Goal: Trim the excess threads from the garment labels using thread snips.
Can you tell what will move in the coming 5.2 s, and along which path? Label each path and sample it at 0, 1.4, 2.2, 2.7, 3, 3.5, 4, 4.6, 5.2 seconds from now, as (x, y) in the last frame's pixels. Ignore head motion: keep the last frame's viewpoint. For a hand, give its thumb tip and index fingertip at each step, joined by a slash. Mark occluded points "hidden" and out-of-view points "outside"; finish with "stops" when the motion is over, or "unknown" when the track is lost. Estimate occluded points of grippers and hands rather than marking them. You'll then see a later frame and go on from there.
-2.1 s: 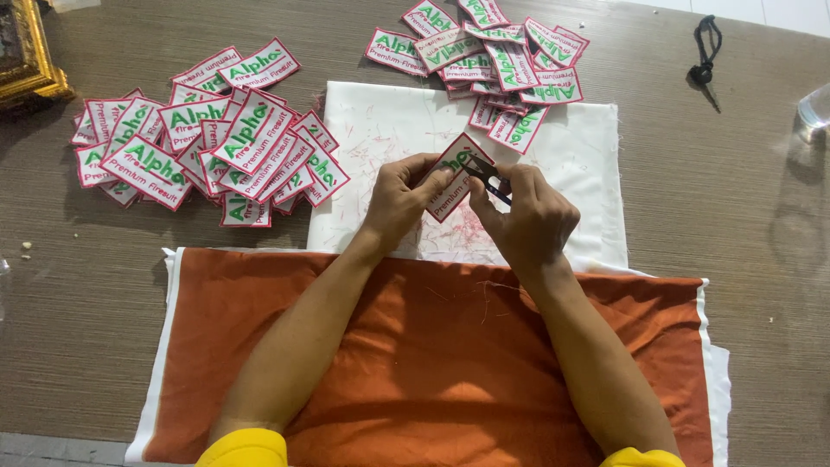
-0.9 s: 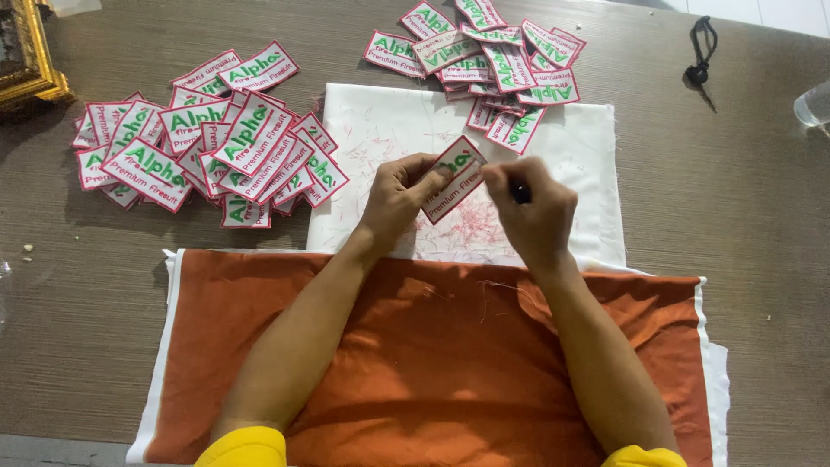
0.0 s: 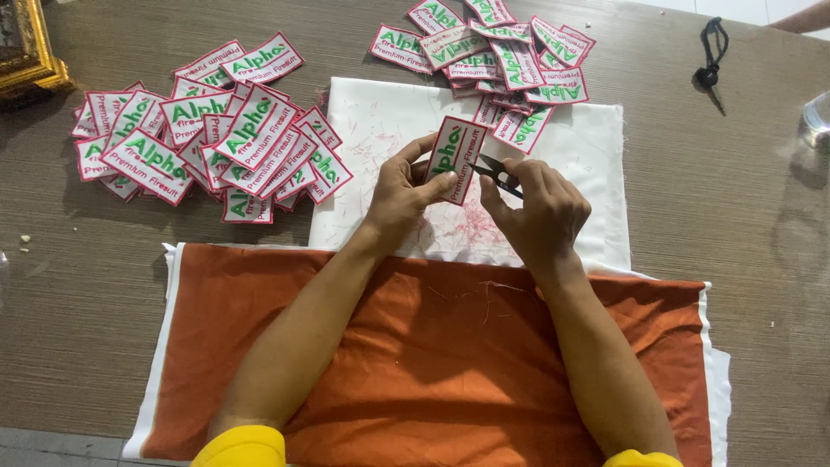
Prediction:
black thread snips: (499, 175) (521, 173) (544, 159) (565, 143) (548, 140) (537, 142) (549, 130) (546, 141) (494, 176)
red-bordered Alpha label: (455, 161) (462, 170) (476, 178) (482, 187) (481, 190) (286, 96) (259, 143) stops
red-bordered Alpha label: (402, 49) (402, 49) (402, 49) (402, 49) (402, 49) (402, 49) (390, 39) (439, 70) (450, 194)
left hand: (457, 176)/(451, 136) (454, 162)/(472, 154) (463, 183)/(480, 182) (468, 191)/(483, 189) (478, 210)/(487, 180) (299, 90)/(276, 101) (386, 25)/(359, 29) (414, 81)/(413, 74) (444, 189)/(445, 162)
right hand: (487, 172)/(506, 166) (488, 165)/(490, 168) (521, 149)/(513, 159) (543, 138)/(528, 140) (529, 138)/(512, 146) (519, 141)/(504, 153) (529, 132)/(516, 150) (510, 144)/(514, 129) (468, 189)/(471, 187)

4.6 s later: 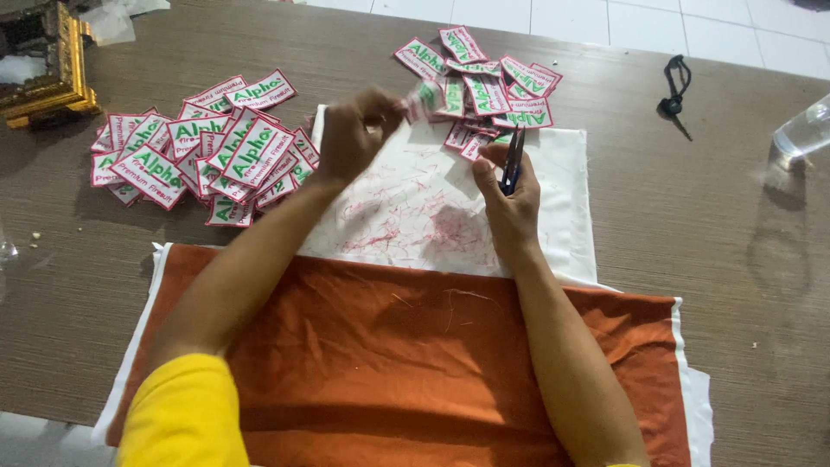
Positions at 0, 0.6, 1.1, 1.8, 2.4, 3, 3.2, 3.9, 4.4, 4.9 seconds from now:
black thread snips: (512, 161) (471, 193) (468, 191) (490, 184) (527, 159) (526, 182) (483, 181) (484, 182) (457, 214) (445, 215)
red-bordered Alpha label: (420, 101) (429, 207) (429, 200) (441, 201) (435, 200) (431, 193) (430, 207) (429, 206) (421, 211) (421, 229)
left hand: (401, 112)/(400, 106) (425, 202)/(428, 180) (399, 181)/(401, 174) (390, 162)/(393, 171) (417, 191)/(418, 186) (411, 186)/(412, 184) (412, 197)/(419, 191) (412, 196)/(406, 168) (410, 197)/(407, 168) (414, 208)/(418, 179)
right hand: (479, 162)/(486, 152) (448, 204)/(451, 203) (446, 200)/(449, 204) (466, 191)/(468, 202) (504, 158)/(494, 176) (525, 165)/(499, 203) (447, 191)/(457, 178) (457, 189)/(461, 191) (433, 211)/(459, 207) (427, 217)/(450, 209)

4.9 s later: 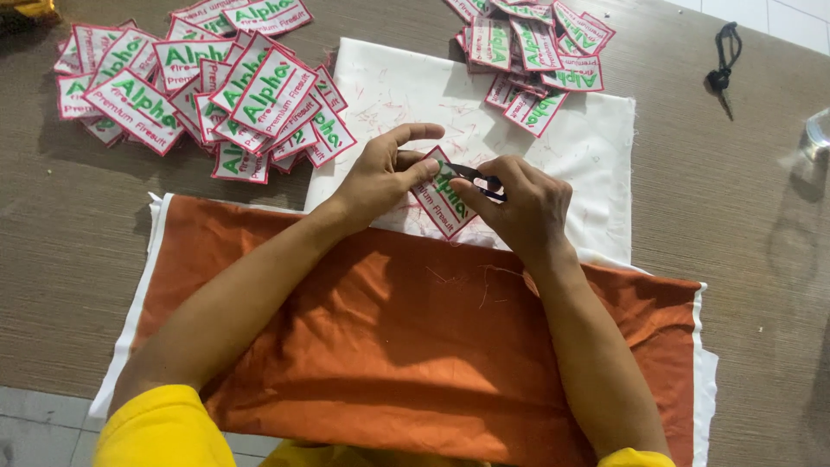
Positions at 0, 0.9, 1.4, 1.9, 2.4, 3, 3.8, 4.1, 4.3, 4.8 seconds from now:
black thread snips: (476, 179) (493, 178) (501, 172) (471, 169) (483, 177) (515, 160) (512, 156) (480, 165) stops
red-bordered Alpha label: (445, 192) (451, 165) (453, 165) (460, 150) (463, 165) (464, 168) (469, 168) (462, 173) (460, 181) (458, 182)
left hand: (438, 167)/(444, 134) (412, 123)/(424, 124) (434, 138)/(430, 122) (437, 146)/(447, 142) (445, 157)/(453, 150) (390, 114)/(401, 107) (447, 144)/(450, 138) (444, 144)/(449, 138) (447, 149)/(451, 143) (446, 148)/(453, 144)
right hand: (455, 179)/(483, 172) (472, 173)/(472, 179) (477, 164)/(476, 173) (452, 169)/(482, 165) (463, 168)/(484, 176) (491, 150)/(485, 159) (488, 149)/(481, 158) (465, 168)/(489, 163) stops

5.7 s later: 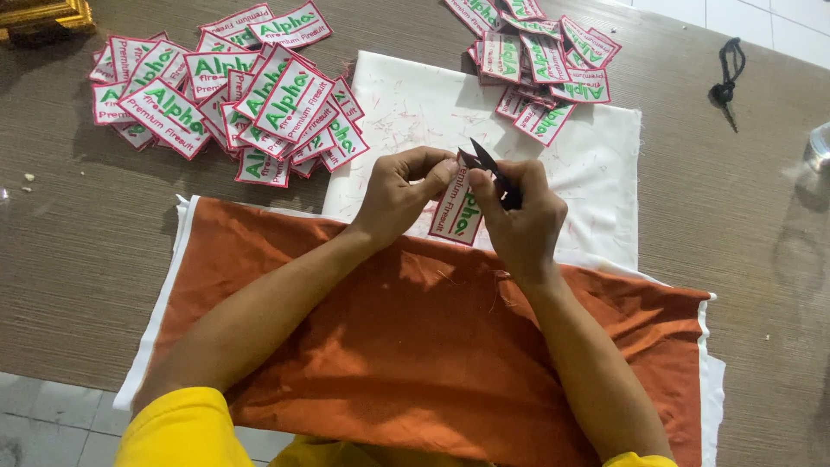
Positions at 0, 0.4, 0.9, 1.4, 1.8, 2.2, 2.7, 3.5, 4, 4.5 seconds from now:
black thread snips: (494, 174) (491, 180) (500, 185) (504, 181) (520, 163) (564, 129) (531, 203) (507, 198) (504, 209) (508, 217)
red-bordered Alpha label: (460, 200) (460, 195) (459, 201) (456, 203) (460, 186) (459, 184) (460, 192) (463, 223) (456, 225) (454, 226)
left hand: (454, 164)/(460, 163) (449, 157)/(456, 161) (451, 166)/(461, 161) (453, 167)/(455, 164) (468, 181)/(469, 177) (463, 179)/(469, 166) (460, 185)/(469, 165) (472, 198)/(482, 198) (466, 209)/(480, 209) (467, 209)/(476, 215)
right hand: (475, 174)/(498, 173) (474, 178)/(495, 175) (478, 174)/(493, 179) (475, 176)/(476, 180) (498, 163)/(495, 163) (582, 138)/(546, 144) (507, 197)/(535, 180) (497, 200)/(512, 181) (496, 208)/(504, 200) (497, 215)/(507, 203)

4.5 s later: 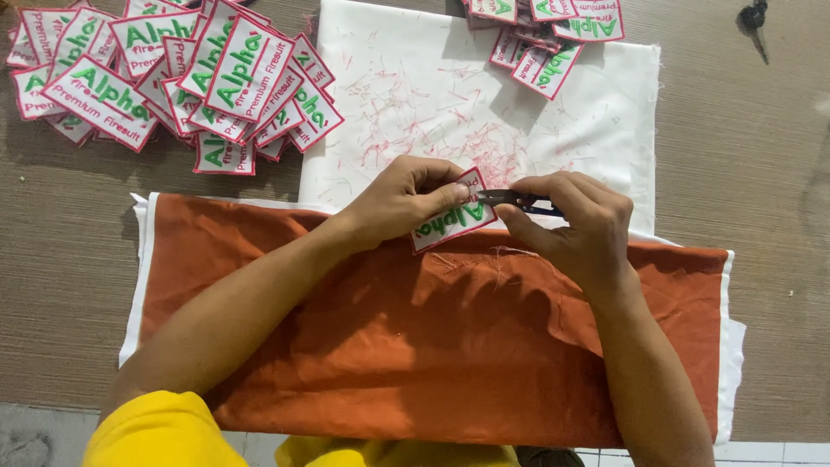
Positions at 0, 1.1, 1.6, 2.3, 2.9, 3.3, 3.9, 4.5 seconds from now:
black thread snips: (515, 200) (555, 189) (508, 159) (529, 176) (512, 179) (535, 182) (528, 179) (540, 183)
red-bordered Alpha label: (453, 211) (455, 216) (469, 200) (462, 181) (465, 184) (463, 179) (461, 170) (464, 168)
left hand: (466, 192)/(477, 197) (457, 191)/(476, 198) (473, 170)/(487, 173) (466, 154)/(479, 148) (467, 175)/(478, 151) (463, 168)/(476, 146) (466, 166)/(469, 129) (466, 163)/(465, 129)
right hand: (502, 198)/(514, 184) (527, 181)/(531, 166) (518, 161)/(505, 169) (510, 171)/(532, 166) (497, 181)/(521, 175) (508, 183)/(534, 171) stops

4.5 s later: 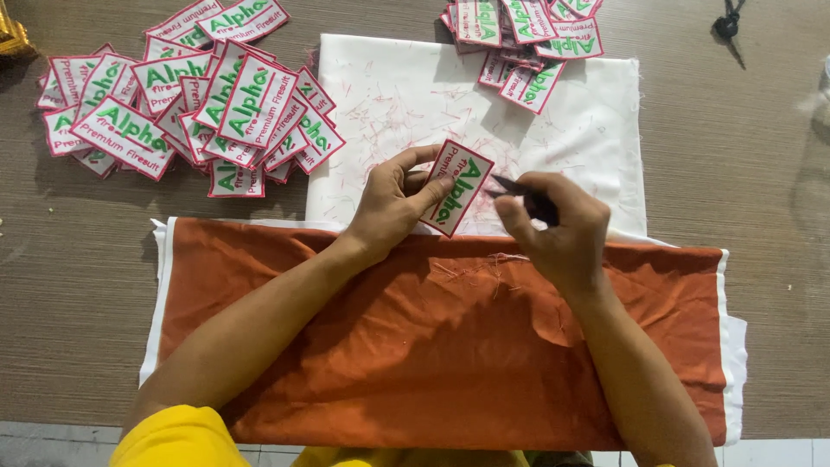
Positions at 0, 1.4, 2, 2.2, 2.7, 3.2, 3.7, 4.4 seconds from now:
black thread snips: (527, 198) (516, 207) (479, 207) (581, 161) (510, 202) (577, 166) (552, 178) (528, 181)
red-bordered Alpha label: (454, 188) (469, 200) (465, 197) (461, 190) (467, 194) (464, 196) (462, 192) (459, 203)
left hand: (455, 184)/(453, 151) (458, 187)/(468, 158) (458, 191)/(469, 173) (448, 182)/(459, 165) (458, 190)/(460, 148) (455, 189)/(465, 164) (449, 187)/(454, 150) (457, 188)/(464, 168)
right hand: (496, 199)/(514, 187) (496, 187)/(491, 184) (488, 198)/(482, 191) (571, 141)/(565, 152) (469, 184)/(475, 173) (558, 146)/(556, 154) (527, 160)/(527, 153) (511, 175)/(511, 175)

